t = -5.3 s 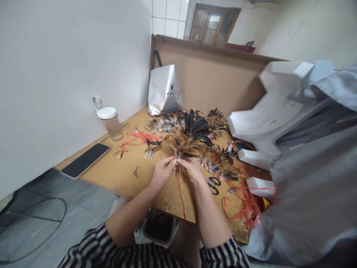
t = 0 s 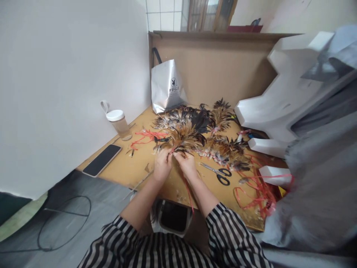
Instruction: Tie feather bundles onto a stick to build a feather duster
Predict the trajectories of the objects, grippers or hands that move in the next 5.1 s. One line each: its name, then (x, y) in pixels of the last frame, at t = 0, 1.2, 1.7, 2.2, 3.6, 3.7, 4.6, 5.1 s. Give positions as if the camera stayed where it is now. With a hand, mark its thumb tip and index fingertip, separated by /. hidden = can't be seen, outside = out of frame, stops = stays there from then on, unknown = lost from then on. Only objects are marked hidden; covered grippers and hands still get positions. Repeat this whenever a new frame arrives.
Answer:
feather duster on a stick: (183, 136) (174, 133) (168, 136) (168, 135) (169, 135) (168, 136) (172, 136) (169, 136)
red plastic string: (188, 190) (192, 186) (188, 180) stops
small brown feather bundle: hidden hidden (192, 143) (192, 142) (191, 140) (182, 142) (174, 144) (169, 145)
left hand: (173, 155)/(176, 151) (174, 154)/(173, 153) (168, 155)/(167, 155) (168, 154)/(167, 153) (168, 155)/(168, 154) (169, 155)/(169, 153) (172, 156)/(172, 155) (168, 154)/(168, 155)
right hand: (175, 152)/(175, 155) (176, 153)/(177, 157) (191, 151)/(190, 151) (191, 151)/(190, 151) (187, 145)/(190, 148) (180, 149)/(184, 152) (171, 153)/(176, 155) (170, 154)/(171, 153)

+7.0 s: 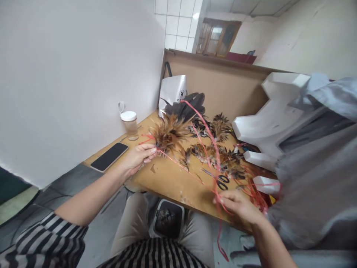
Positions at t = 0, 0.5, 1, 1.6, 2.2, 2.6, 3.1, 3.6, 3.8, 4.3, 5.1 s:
feather duster on a stick: (169, 130) (167, 127) (180, 135) (186, 148) (187, 142) (188, 140) (185, 138) (183, 135) (180, 136) stops
red plastic string: (215, 167) hidden hidden (188, 195) (190, 192) (194, 192) (204, 187) (209, 177) (211, 184) (194, 175) (194, 175)
small brown feather bundle: hidden hidden hidden hidden hidden hidden hidden hidden hidden (189, 154) (198, 146)
left hand: (158, 151)/(157, 152) (158, 144)/(157, 143) (170, 153)/(168, 153) (174, 162)/(174, 159) (175, 162)/(178, 157) (180, 160)/(178, 159) (184, 157)/(185, 159) (182, 152)/(181, 152) stops

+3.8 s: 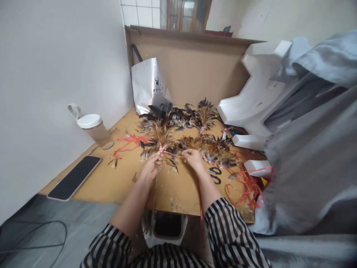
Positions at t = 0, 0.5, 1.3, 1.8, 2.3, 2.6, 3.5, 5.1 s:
feather duster on a stick: (160, 135) (158, 135) (159, 135) (167, 136) (168, 136) (167, 136) (170, 137) (178, 170)
red plastic string: (199, 195) (177, 190) (177, 190) (177, 190) (177, 190) (177, 190) (177, 190) (198, 205)
small brown feather bundle: hidden (175, 151) (182, 144) (169, 146) (167, 147) (167, 146) (169, 147) hidden
left hand: (161, 153)/(161, 152) (161, 155)/(160, 153) (162, 155)/(162, 154) (165, 156)/(167, 155) (164, 154)/(167, 158) (166, 155)/(168, 156) (168, 157)/(170, 157) (149, 171)/(151, 161)
right hand: (183, 152)/(182, 157) (177, 158)/(178, 159) (180, 151)/(182, 152) (167, 154)/(168, 156) (166, 156)/(167, 157) (167, 154)/(169, 155) (168, 154)/(171, 156) (160, 157)/(160, 158)

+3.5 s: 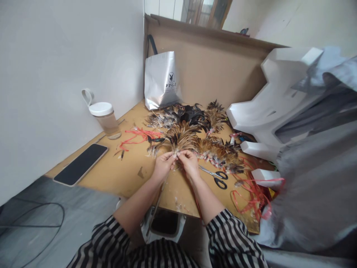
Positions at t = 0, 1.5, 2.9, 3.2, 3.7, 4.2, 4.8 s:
feather duster on a stick: (181, 135) (190, 171) (165, 126) (166, 130) (185, 156) (178, 160) (194, 148)
red plastic string: (193, 192) (214, 211) hidden hidden (213, 229) (209, 233) (205, 237)
left hand: (178, 156)/(178, 155) (161, 168)/(163, 158) (142, 156)/(142, 155) (147, 159)/(145, 160) (159, 194)/(153, 192) (165, 192)/(161, 190) (184, 179)/(179, 175)

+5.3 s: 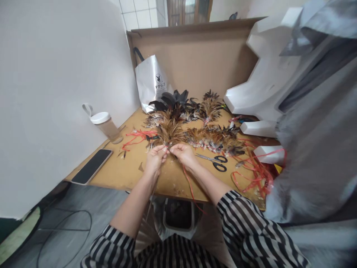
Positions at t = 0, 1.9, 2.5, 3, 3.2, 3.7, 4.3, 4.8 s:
feather duster on a stick: (170, 130) (170, 127) (165, 123) (166, 124) (165, 125) (167, 126) stops
red plastic string: (190, 186) hidden (195, 176) stops
small brown feather bundle: hidden hidden hidden (206, 136) (206, 136) (207, 136) (203, 129) (172, 132)
left hand: (170, 149)/(167, 148) (172, 149)/(172, 149) (166, 143)/(165, 141) (166, 145)/(166, 142) (166, 145)/(166, 142) (168, 146)/(168, 143) (169, 145)/(169, 143) (170, 145)/(171, 144)

